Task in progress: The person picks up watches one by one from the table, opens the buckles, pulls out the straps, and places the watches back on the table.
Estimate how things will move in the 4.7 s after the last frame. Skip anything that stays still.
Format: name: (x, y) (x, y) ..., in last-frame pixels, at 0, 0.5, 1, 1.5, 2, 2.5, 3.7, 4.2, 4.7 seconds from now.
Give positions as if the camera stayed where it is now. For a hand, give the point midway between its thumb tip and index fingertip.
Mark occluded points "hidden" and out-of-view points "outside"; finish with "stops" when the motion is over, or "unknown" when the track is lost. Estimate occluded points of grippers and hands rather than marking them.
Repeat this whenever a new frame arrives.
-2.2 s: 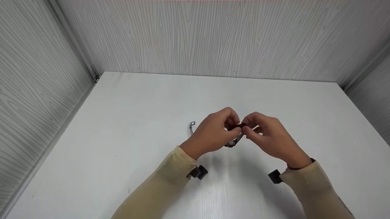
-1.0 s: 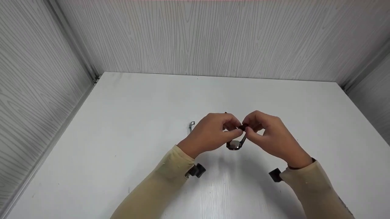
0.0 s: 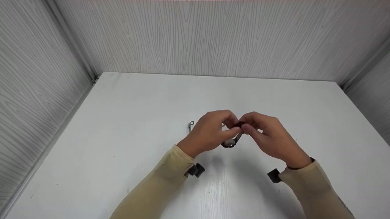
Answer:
right hand: (238, 124) (240, 117) (239, 126) (242, 132) (241, 127) (238, 130) (241, 125) stops

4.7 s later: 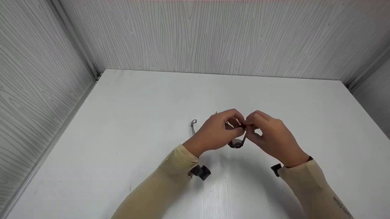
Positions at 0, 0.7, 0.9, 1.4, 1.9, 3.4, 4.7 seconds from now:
dark leather strap watch: (237, 141) (235, 138) (233, 140) (233, 139) (236, 134) (237, 136) (236, 130)

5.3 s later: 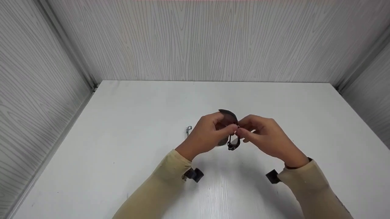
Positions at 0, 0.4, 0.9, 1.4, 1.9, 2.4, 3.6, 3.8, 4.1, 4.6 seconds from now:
left hand: (235, 124) (234, 124) (235, 127) (233, 128) (228, 128) (229, 127) (232, 130) (230, 130) (227, 132) (230, 130)

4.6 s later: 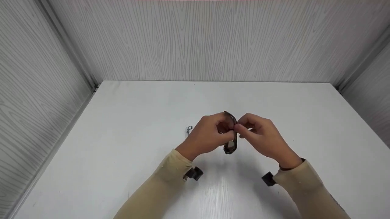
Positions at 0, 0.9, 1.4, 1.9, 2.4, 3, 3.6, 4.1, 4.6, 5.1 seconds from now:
dark leather strap watch: (231, 139) (234, 131) (235, 138) (234, 137) (233, 136) (231, 133) (233, 138) (238, 134) (240, 137) (245, 143)
left hand: (230, 129) (232, 124) (230, 128) (231, 127) (232, 125) (229, 116) (230, 121) (227, 116) (233, 119) (238, 122)
right hand: (232, 126) (233, 121) (234, 123) (232, 125) (232, 123) (232, 126) (232, 126) (240, 122) (244, 120) (248, 124)

